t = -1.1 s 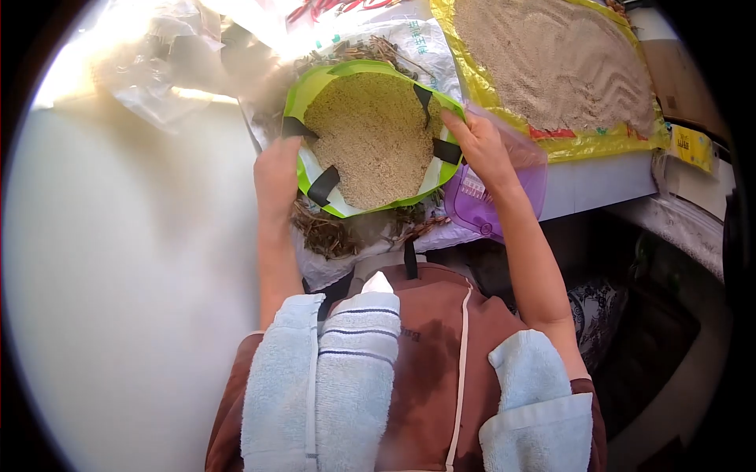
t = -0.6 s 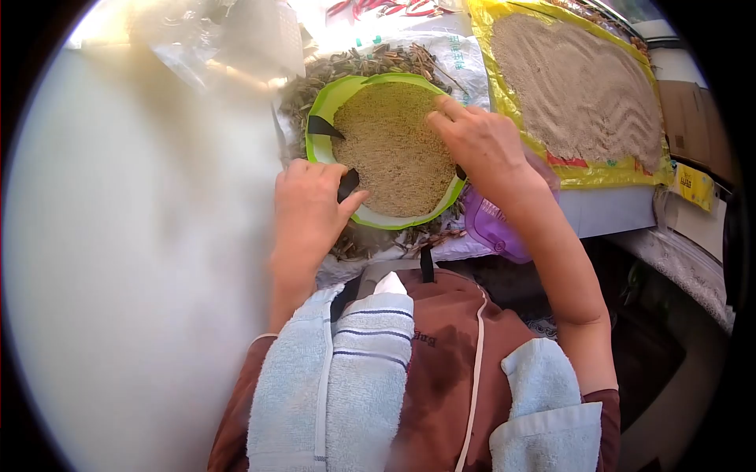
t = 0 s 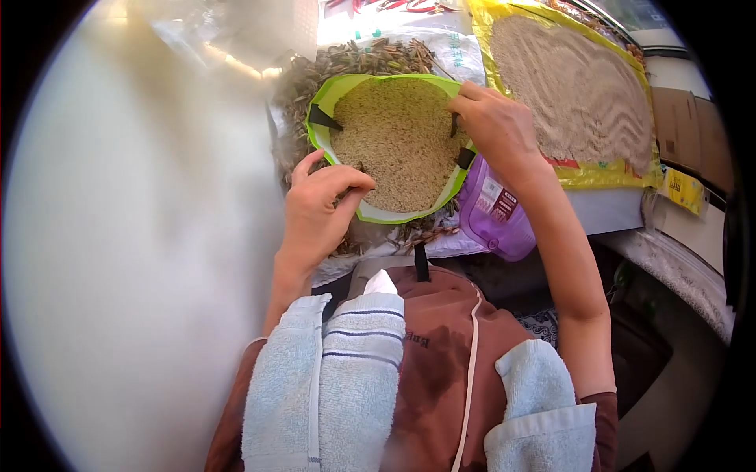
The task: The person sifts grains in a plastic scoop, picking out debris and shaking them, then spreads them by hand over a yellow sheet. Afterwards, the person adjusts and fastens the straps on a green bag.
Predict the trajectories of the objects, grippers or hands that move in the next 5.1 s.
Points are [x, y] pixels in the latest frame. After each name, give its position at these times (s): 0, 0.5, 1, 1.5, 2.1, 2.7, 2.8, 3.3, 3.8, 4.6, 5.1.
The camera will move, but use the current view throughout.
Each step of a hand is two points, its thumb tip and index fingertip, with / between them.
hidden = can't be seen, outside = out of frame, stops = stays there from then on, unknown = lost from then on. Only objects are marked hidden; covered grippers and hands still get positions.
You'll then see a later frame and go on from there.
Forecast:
left hand: [365, 191]/[365, 186] [374, 191]/[374, 182] [365, 193]/[366, 178] [379, 189]/[379, 181] [363, 211]/[368, 208] [324, 135]/[334, 118] [331, 124]/[347, 109] [359, 113]/[360, 107] [364, 118]/[368, 111] [354, 128]/[362, 121] [360, 124]/[373, 113]
right hand: [467, 115]/[458, 110] [468, 86]/[458, 76] [493, 72]/[473, 58] [469, 81]/[454, 66] [396, 170]/[399, 156] [396, 168]/[399, 154] [403, 169]/[404, 154] [432, 181]/[427, 162] [429, 181]/[435, 157] [487, 143]/[483, 145] [425, 138]/[419, 130]

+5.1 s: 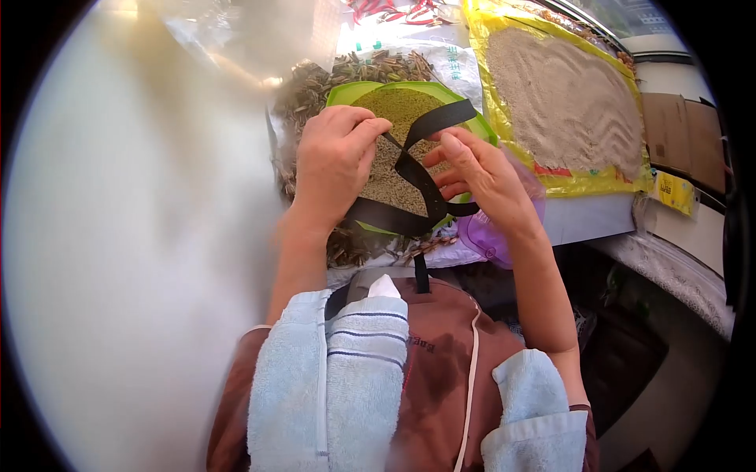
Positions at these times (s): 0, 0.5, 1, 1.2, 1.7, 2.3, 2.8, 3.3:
green bag with black straps: [408, 156] [393, 145] [393, 145] [393, 145] [393, 145] [411, 144] [425, 160] [435, 172]
left hand: [370, 136]/[384, 126] [417, 163]/[412, 140] [470, 206]/[488, 191] [492, 198]/[513, 174] [399, 204]/[392, 182] [424, 184]/[410, 184] [408, 156]/[417, 154] [426, 94]/[430, 85]
right hand: [434, 151]/[426, 143] [459, 159]/[454, 139] [453, 160]/[435, 147] [409, 217]/[396, 196] [458, 184]/[463, 176] [442, 228]/[447, 208] [482, 212]/[487, 188] [577, 277]/[585, 256]

